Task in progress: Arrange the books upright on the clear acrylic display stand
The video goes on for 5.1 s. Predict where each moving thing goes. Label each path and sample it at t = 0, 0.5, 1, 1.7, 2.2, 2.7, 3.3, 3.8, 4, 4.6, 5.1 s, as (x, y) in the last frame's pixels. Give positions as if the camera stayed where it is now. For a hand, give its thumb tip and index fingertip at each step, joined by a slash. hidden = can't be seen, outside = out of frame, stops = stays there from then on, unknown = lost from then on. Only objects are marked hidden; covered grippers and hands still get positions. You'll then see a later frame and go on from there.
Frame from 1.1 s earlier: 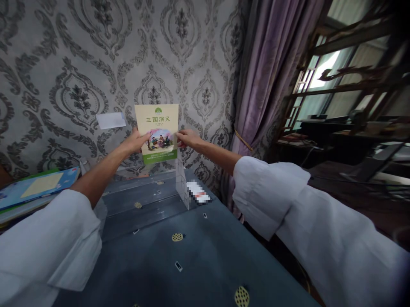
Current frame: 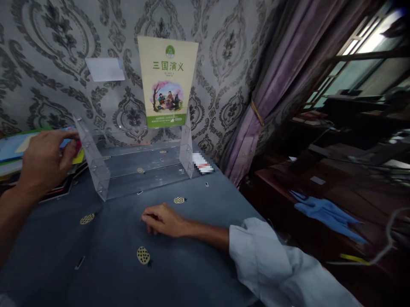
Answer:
blue fairy tale book: (16, 147) (29, 142) (23, 144) (15, 224) (47, 248) (73, 277) (134, 265) (128, 266) (131, 266) (131, 256) (132, 252)
left hand: (72, 144)/(76, 137) (3, 152)/outside (65, 150)/(59, 140) outside/(3, 235) (23, 232)/(14, 224) (61, 248)/(59, 229) (120, 223)/(118, 208) outside (31, 231)/(31, 224) (108, 235)/(116, 224) (102, 223)/(111, 211)
right hand: (141, 220)/(144, 227) (139, 217)/(144, 228) (138, 218)/(146, 229) (136, 221)/(141, 230) (136, 222)/(140, 230) (140, 220)/(141, 227) (150, 211)/(144, 211) (150, 212)/(144, 213) (152, 213)/(146, 213) (156, 210)/(148, 210) (132, 228)/(122, 225)

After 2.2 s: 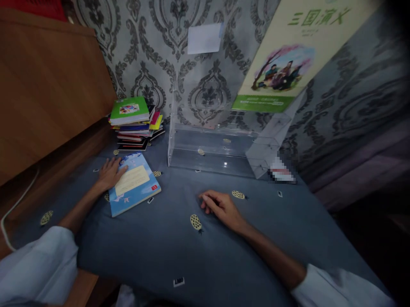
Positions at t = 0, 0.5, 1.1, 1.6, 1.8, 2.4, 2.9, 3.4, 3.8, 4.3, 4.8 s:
blue fairy tale book: (133, 181) (146, 207) (194, 226) (192, 224) (193, 226) (196, 219) (196, 217) (194, 219) (192, 216) (193, 218) (197, 221)
left hand: (124, 165)/(119, 158) (142, 185)/(140, 173) (182, 189)/(180, 176) (113, 162)/(110, 159) (130, 166)/(129, 162) (177, 193)/(181, 188) (172, 182)/(178, 176) (168, 180)/(174, 171) (172, 184)/(177, 176) (188, 203)/(190, 181) (214, 264)/(226, 228)
right hand: (201, 195)/(199, 203) (203, 195)/(200, 201) (213, 191)/(206, 189) (213, 193)/(206, 190) (214, 194)/(207, 191) (218, 193)/(210, 190) (195, 198)/(186, 191) (177, 201)/(176, 185) (210, 197)/(202, 184) (214, 193)/(205, 181) (216, 191)/(205, 182)

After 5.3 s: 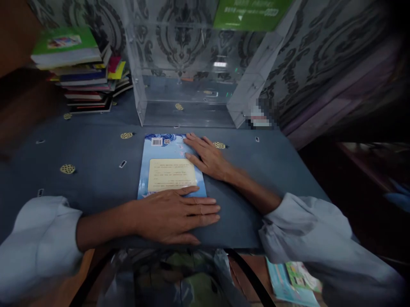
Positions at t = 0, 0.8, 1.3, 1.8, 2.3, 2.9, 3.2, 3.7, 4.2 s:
blue fairy tale book: (172, 173) (171, 177) (170, 176) (178, 217) (186, 196) (190, 153) (190, 163) (192, 171) (191, 177)
left hand: (201, 245)/(220, 222) (164, 153)/(169, 143) (167, 156)/(168, 140) (178, 192)/(180, 165) (158, 152)/(180, 169) (171, 154)/(166, 160) (167, 159)/(155, 171) (168, 143)/(171, 137) (166, 146)/(173, 134)
right hand: (185, 154)/(180, 141) (135, 235)/(135, 200) (181, 226)/(178, 190) (215, 267)/(191, 251) (238, 204)/(225, 188) (211, 156)/(214, 169) (210, 163)/(220, 177) (214, 176)/(227, 186) (172, 156)/(165, 146)

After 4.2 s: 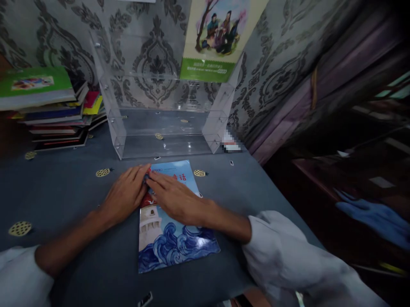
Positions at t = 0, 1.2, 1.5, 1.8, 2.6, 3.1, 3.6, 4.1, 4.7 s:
blue fairy tale book: (175, 213) (174, 210) (175, 211) (175, 209) (174, 206) (173, 209) (170, 208) (170, 210) (174, 236)
left hand: (146, 181)/(153, 167) (194, 209)/(196, 180) (200, 235)/(208, 201) (205, 278)/(221, 241) (203, 261)/(211, 231) (144, 180)/(151, 168) (145, 181)/(152, 170) (145, 180)/(151, 168) (149, 197)/(157, 182)
right hand: (152, 194)/(146, 181) (191, 160)/(179, 156) (191, 160)/(179, 157) (191, 161)/(178, 157) (184, 173)/(174, 163) (156, 208)/(151, 186) (164, 250)/(159, 217) (181, 249)/(181, 212) (200, 297)/(183, 264)

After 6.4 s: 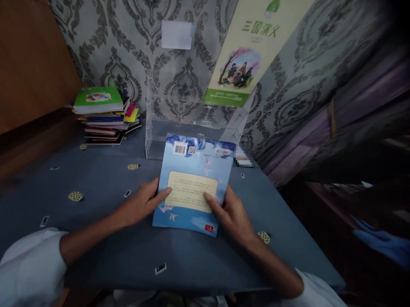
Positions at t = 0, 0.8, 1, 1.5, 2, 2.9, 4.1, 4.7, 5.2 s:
blue fairy tale book: (194, 183) (186, 203) stops
left hand: (172, 188)/(173, 188) (169, 182)/(169, 171) (169, 182)/(170, 172) (169, 182)/(170, 172) (197, 208)/(203, 188) (212, 252)/(227, 247) (170, 175)/(173, 169) (162, 171)/(168, 166) (159, 169)/(166, 165)
right hand: (206, 192)/(205, 183) (199, 189)/(196, 179) (172, 188)/(168, 173) (193, 180)/(189, 168) (199, 171)/(190, 165) (191, 180)/(188, 169) (204, 234)/(194, 212) (156, 238)/(151, 221) (184, 180)/(181, 170)

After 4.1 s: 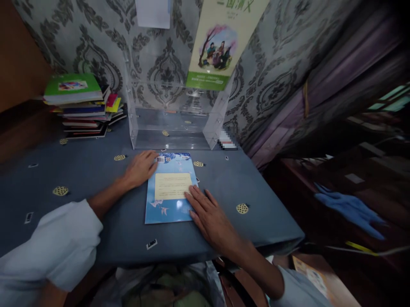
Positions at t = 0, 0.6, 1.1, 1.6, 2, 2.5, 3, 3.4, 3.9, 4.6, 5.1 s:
blue fairy tale book: (173, 186) (174, 186) (175, 186) (173, 186) (173, 187) (172, 188) (175, 188) (174, 189) (174, 193) (174, 191) (175, 207)
left hand: (157, 162)/(161, 157) (150, 159)/(156, 154) (147, 158)/(154, 153) (151, 160)/(156, 156) (151, 160)/(157, 156) (151, 161)/(157, 157) (152, 161)/(157, 157) (152, 162)/(158, 157) (150, 164)/(159, 159) (154, 170)/(161, 161) (156, 185)/(163, 170)
right hand: (191, 211)/(182, 194) (147, 219)/(141, 205) (172, 167)/(169, 158) (176, 169)/(174, 159) (148, 233)/(139, 210) (186, 217)/(180, 188) (185, 167)/(180, 157) (185, 169)/(180, 158) (188, 172)/(182, 161) (199, 225)/(190, 200) (201, 255)/(194, 221)

